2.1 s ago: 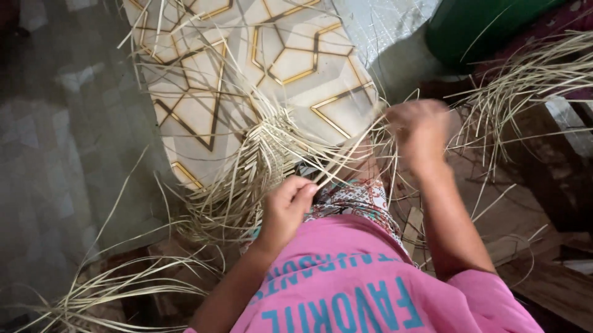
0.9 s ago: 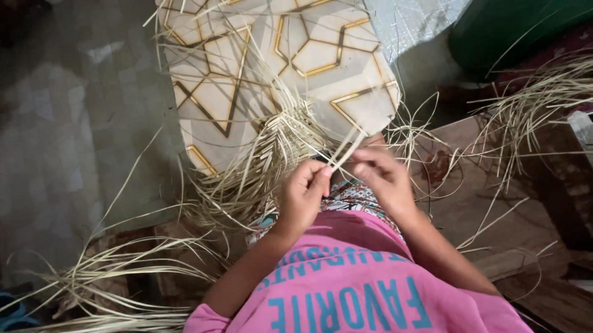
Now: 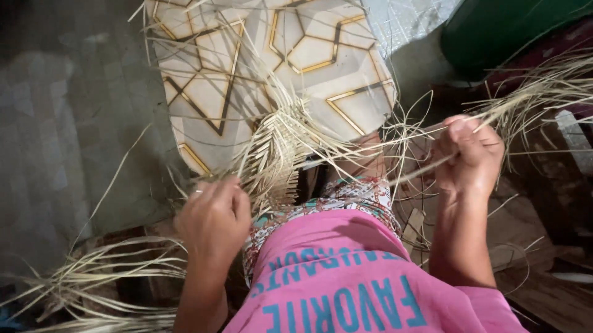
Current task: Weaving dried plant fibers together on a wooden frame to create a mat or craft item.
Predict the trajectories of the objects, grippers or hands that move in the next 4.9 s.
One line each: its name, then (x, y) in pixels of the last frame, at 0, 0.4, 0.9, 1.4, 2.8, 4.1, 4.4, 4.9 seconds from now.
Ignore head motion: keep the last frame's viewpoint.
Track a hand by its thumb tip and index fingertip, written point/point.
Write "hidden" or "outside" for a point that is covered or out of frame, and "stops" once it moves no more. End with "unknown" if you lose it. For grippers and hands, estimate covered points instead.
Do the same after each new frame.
long dried fiber strip: (422, 169) (356, 175) (367, 165) (364, 161) (383, 155) (349, 144) (352, 147) (357, 172)
left hand: (248, 185)/(250, 176) (348, 182)/(356, 181) (330, 170)/(337, 167) (330, 171)/(330, 153) (327, 173)/(346, 171) (311, 149)/(317, 155) (324, 158)/(327, 171) (342, 162)/(347, 160)
right hand: (447, 127)/(446, 128) (357, 176)/(358, 170) (376, 167)/(377, 164) (380, 158)/(381, 157) (429, 135)/(418, 120) (370, 133)/(367, 130) (366, 136)/(367, 131) (350, 160)/(354, 157)

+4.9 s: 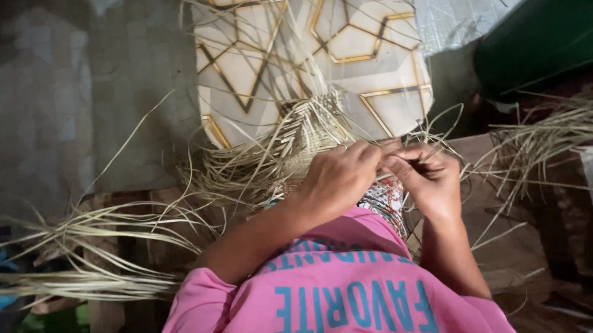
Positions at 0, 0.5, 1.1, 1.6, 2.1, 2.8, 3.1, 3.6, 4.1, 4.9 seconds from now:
long dried fiber strip: (385, 174) (394, 168) (399, 151) (372, 162) (382, 149) (401, 123) (352, 90) (341, 85) (353, 75) (371, 90)
left hand: (371, 161)/(376, 160) (340, 143)/(339, 129) (288, 103)/(286, 86) (332, 142)/(337, 135) (223, 65)/(180, 16) (238, 47)/(232, 28) (323, 92)/(326, 100) (313, 96)/(311, 99) (323, 87)/(324, 87) (350, 104)/(338, 109)
right hand: (380, 161)/(384, 159) (393, 161)/(389, 166) (408, 153)/(406, 151) (395, 178)/(392, 172) (394, 159)/(390, 153) (406, 120)/(404, 117) (374, 86)/(369, 85) (363, 82)/(359, 78) (360, 82)/(362, 73) (358, 107)/(356, 97)

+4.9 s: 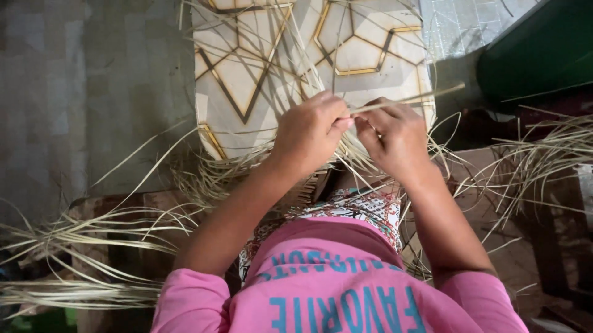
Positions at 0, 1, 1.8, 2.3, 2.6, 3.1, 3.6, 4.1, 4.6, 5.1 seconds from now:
long dried fiber strip: (371, 108) (347, 109) (357, 120) (381, 129) (388, 134) (389, 131) (421, 114) (418, 128) (427, 130) (432, 133)
left hand: (349, 123)/(337, 128) (327, 121)/(321, 129) (336, 116)/(328, 120) (344, 111)/(330, 118) (353, 114)/(337, 120) (357, 116)/(344, 126) (366, 130)/(360, 140) (373, 135)/(381, 128) (369, 133)/(374, 130) (364, 137)/(368, 148)
right hand: (357, 123)/(355, 114) (371, 97)/(371, 98) (377, 136)/(369, 128) (411, 145)/(404, 138) (427, 149)/(422, 145) (413, 148)/(417, 132) (463, 124)/(462, 112) (467, 123)/(463, 125) (499, 128)/(502, 125) (507, 138)/(511, 140)

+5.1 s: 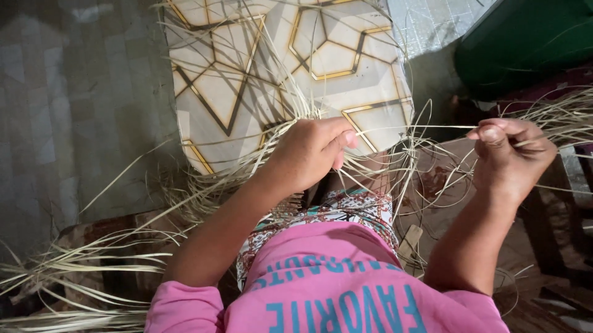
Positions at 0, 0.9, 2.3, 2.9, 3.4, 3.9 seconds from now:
partly woven straw mat: (278, 137) (278, 137) (275, 136) (278, 143) (265, 136) (265, 133)
long dried fiber strip: (412, 127) (329, 93) (318, 108) (316, 113) (295, 119) (294, 119)
left hand: (346, 137)/(351, 147) (309, 104)/(312, 108) (285, 123)/(285, 132) (287, 123)/(288, 131) (284, 121)/(288, 128) (288, 119)/(289, 124)
right hand: (485, 125)/(490, 126) (344, 98)/(342, 89) (350, 84)/(344, 83) (343, 110)/(335, 100) (302, 122)/(299, 116) (301, 121)/(297, 115)

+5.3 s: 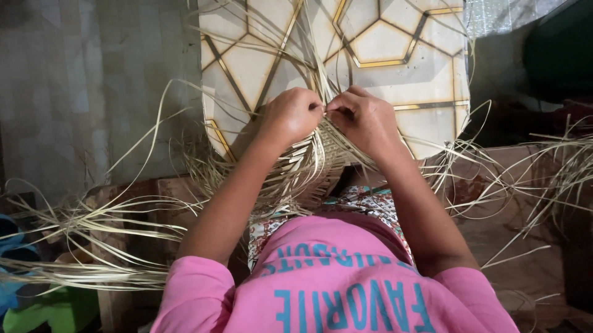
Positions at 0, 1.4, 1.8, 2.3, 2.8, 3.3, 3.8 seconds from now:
partly woven straw mat: (310, 157) (316, 164) (314, 169) (310, 172) (307, 177) (317, 176) (317, 179)
long dried fiber strip: (326, 111) (380, 98) (352, 114) (382, 113) (377, 117) (362, 131) (350, 134)
left hand: (321, 110)/(322, 118) (303, 121)/(308, 137) (314, 127)/(314, 133) (316, 121)/(317, 125) (311, 133)/(311, 137) (320, 136)/(320, 140) (324, 142)/(320, 144)
right hand: (331, 116)/(332, 108) (477, 71)/(474, 66) (354, 116)/(352, 113) (329, 184)/(334, 180) (318, 203)/(320, 195) (376, 151)/(375, 135) (362, 139)/(360, 132)

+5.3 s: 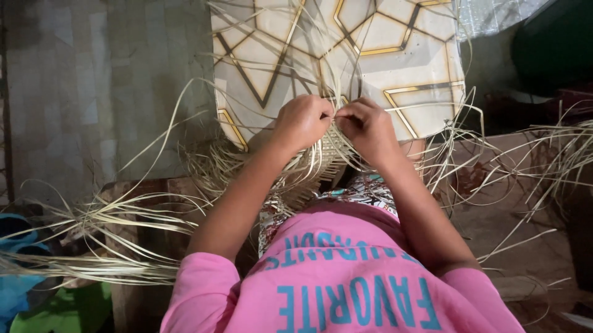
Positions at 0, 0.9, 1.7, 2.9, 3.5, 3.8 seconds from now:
long dried fiber strip: (398, 108) (386, 103) (410, 114) (395, 118) (384, 120) (385, 122)
left hand: (330, 120)/(330, 124) (333, 115)/(336, 114) (331, 117)/(332, 117) (337, 121)/(334, 125) (337, 124)/(337, 126) (339, 125)/(341, 126)
right hand: (339, 121)/(337, 114) (340, 129)/(340, 126) (341, 112)/(344, 110) (346, 134)/(348, 149) (350, 135)/(345, 141) (348, 135)/(344, 136)

